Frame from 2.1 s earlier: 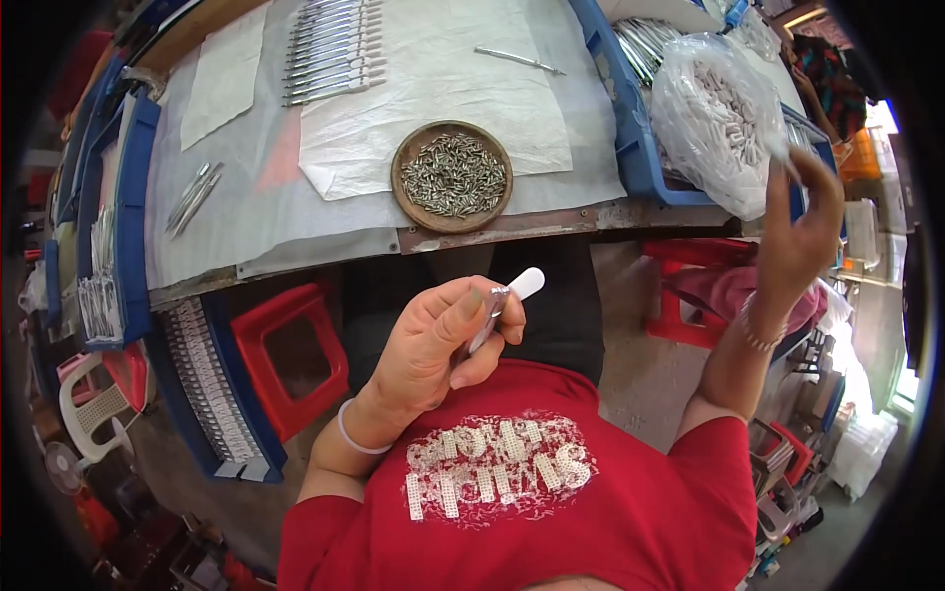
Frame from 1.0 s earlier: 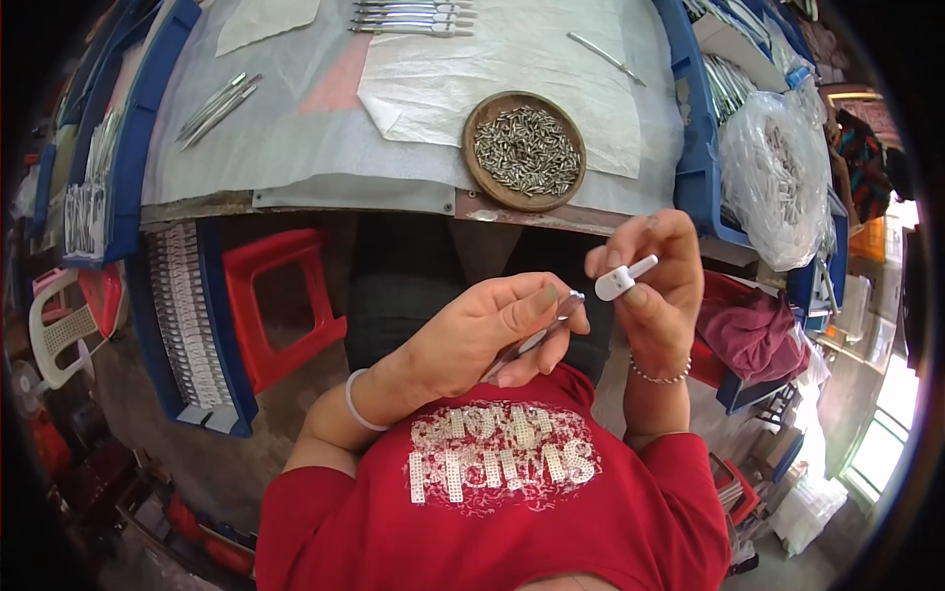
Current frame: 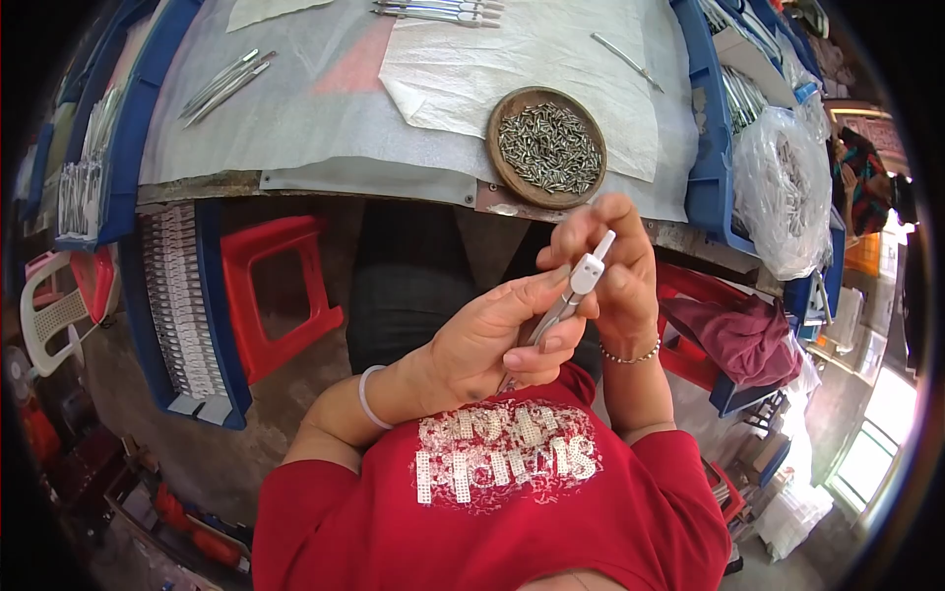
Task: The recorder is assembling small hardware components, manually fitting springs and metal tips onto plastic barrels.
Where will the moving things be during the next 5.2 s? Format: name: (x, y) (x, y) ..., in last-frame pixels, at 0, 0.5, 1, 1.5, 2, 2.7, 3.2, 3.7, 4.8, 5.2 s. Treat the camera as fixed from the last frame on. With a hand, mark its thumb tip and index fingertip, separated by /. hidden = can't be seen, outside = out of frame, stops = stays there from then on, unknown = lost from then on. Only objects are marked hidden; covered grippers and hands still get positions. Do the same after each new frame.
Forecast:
pair of metal compass legs: (543, 328) (537, 336) (522, 317) (523, 312) (497, 292) (506, 293) (507, 268) (505, 271) (532, 308) (507, 301)
white plastic compass head: (589, 269) (581, 285) (553, 277) (549, 269) (523, 241) (535, 233) (532, 222) (521, 234) (560, 265) (528, 248)
left hand: (555, 271)/(591, 308) (549, 279)/(588, 313) (528, 265)/(561, 296) (526, 258)/(559, 291) (499, 244)/(536, 268) (519, 230)/(539, 265) (507, 233)/(537, 252) (504, 238)/(527, 256) (534, 268)/(571, 256) (503, 249)/(544, 267)
right hand: (625, 268)/(601, 207) (675, 166)/(644, 174) (599, 155)/(579, 169) (579, 134)/(555, 146) (581, 130)/(577, 108) (574, 117)/(576, 114) (570, 229)/(577, 225) (547, 266)/(562, 253) (560, 279)/(545, 257) (613, 190)/(600, 167)

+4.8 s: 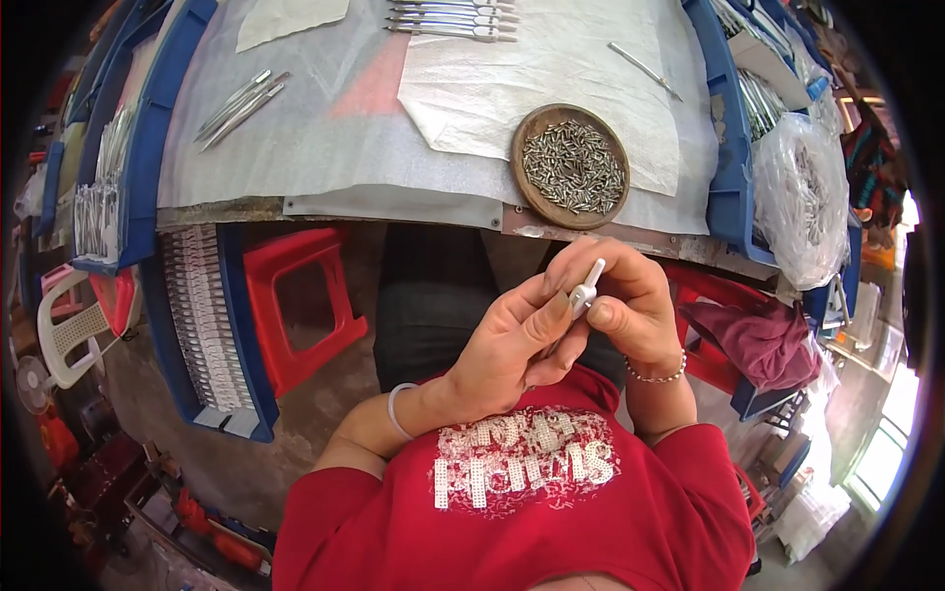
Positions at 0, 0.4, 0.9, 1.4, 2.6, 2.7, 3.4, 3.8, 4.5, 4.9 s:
pair of metal compass legs: (558, 334) (534, 326) (520, 311) (520, 307) (537, 326) (538, 327) (515, 317) (476, 180) (428, 40) (429, 43)
white plastic compass head: (585, 291) (557, 273) (544, 260) (542, 255) (568, 272) (567, 273) (553, 237) (535, 173) (504, 87) (487, 46)
left hand: (560, 295)/(595, 281) (529, 275)/(569, 291) (512, 259)/(558, 281) (511, 252)/(553, 272) (543, 269)/(564, 282) (542, 268)/(566, 281) (519, 262)/(555, 266) (433, 192)/(495, 194) (368, 259)/(393, 210) (245, 216)/(253, 190)
right hand: (585, 306)/(571, 284) (635, 212)/(623, 189) (600, 165)/(602, 153) (588, 216)/(591, 219) (568, 272)/(563, 244) (568, 274)/(559, 249) (570, 309)/(548, 279) (517, 264)/(517, 232) (493, 38)/(489, 33) (569, 326)/(568, 305)

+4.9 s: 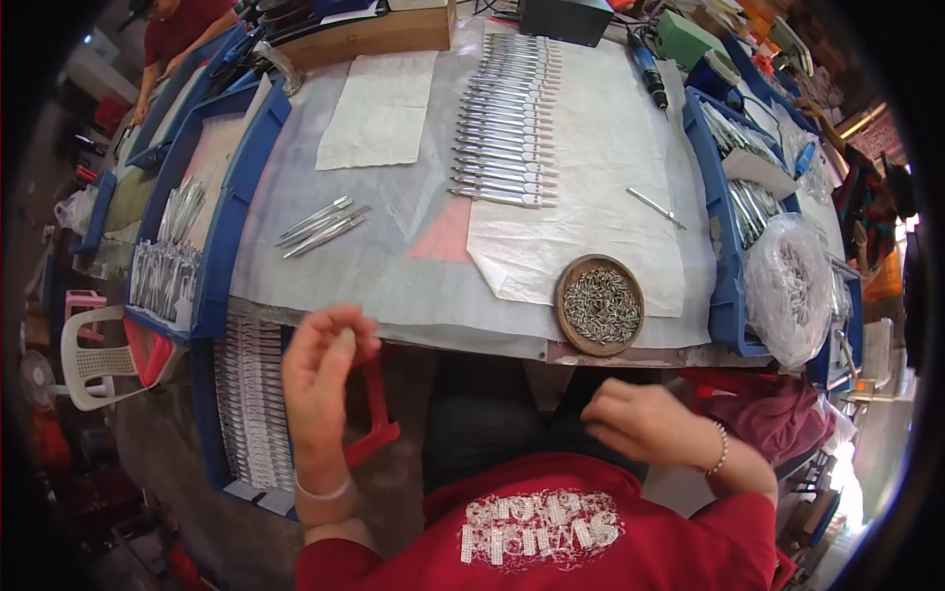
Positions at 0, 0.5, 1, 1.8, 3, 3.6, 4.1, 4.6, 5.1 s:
plain metal compass leg: hidden hidden hidden (344, 296) (542, 399) (551, 418) (554, 450) (559, 443) (629, 437)
left hand: (348, 332)/(354, 312) (352, 219)/(348, 215) (343, 226)/(351, 211) (308, 322)/(308, 318) (473, 420)/(470, 421) (495, 445)/(484, 450) (554, 454)/(553, 449) (562, 449)/(557, 447) (634, 440)/(626, 435)
right hand: (599, 431)/(598, 415) (576, 455)/(574, 444) (574, 442)/(571, 436) (534, 452)/(531, 443) (548, 434)/(527, 411) (588, 406)/(573, 395) (567, 424)/(558, 423) (561, 418)/(559, 423) (641, 404)/(630, 411)

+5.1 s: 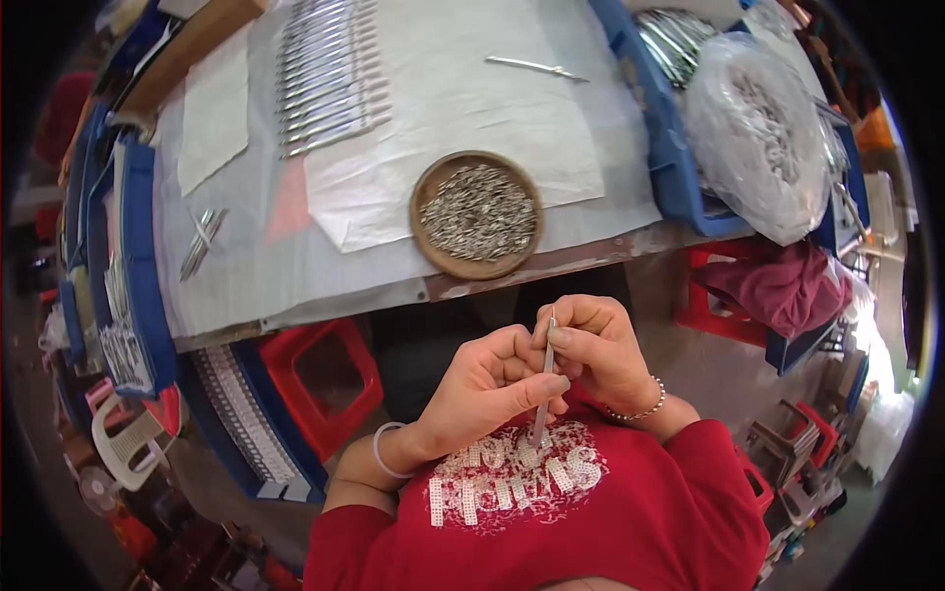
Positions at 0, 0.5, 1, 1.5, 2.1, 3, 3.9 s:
plain metal compass leg: (546, 377) (588, 361) (569, 370) (512, 401) (484, 398) (507, 375) (437, 370)
left hand: (553, 380)/(546, 372) (594, 363)/(587, 347) (569, 367)/(570, 354) (205, 228)/(218, 203) (346, 354)/(347, 327) (515, 373)/(524, 371) (431, 403)/(423, 388)
right hand: (552, 334)/(543, 342) (594, 314)/(579, 321) (572, 320)/(561, 332) (503, 341)/(499, 358) (483, 348)/(472, 359) (505, 324)/(492, 338) (527, 59)/(520, 54)

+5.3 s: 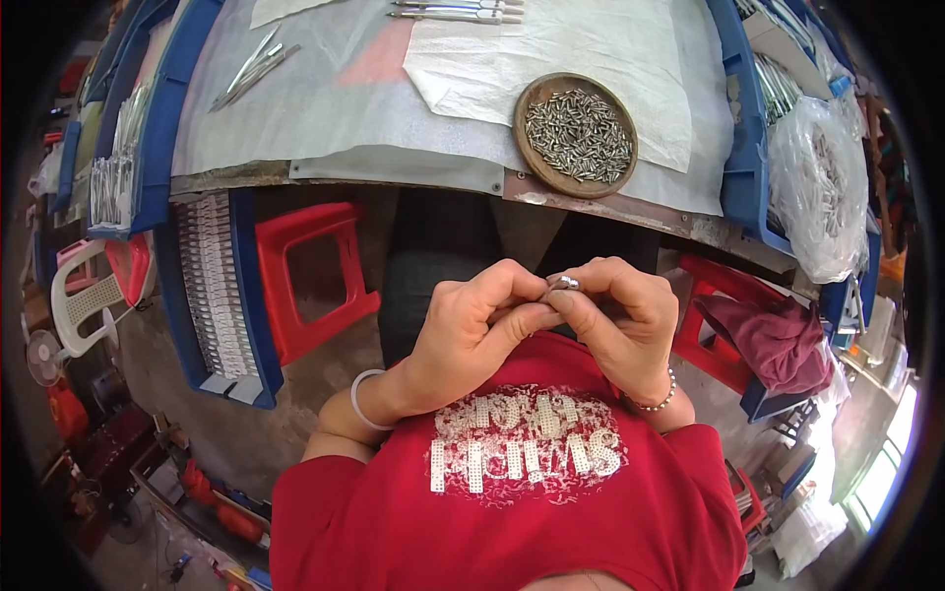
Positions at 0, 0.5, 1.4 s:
plain metal compass leg: (549, 293) (544, 311) (540, 318)
metal compass leg with thumbscrew: (567, 285) (562, 285) (553, 312)
left hand: (546, 309)/(545, 297) (549, 311)/(548, 307) (556, 274)/(559, 278)
right hand: (556, 296)/(563, 284) (560, 290)/(567, 289) (559, 238)/(572, 258)

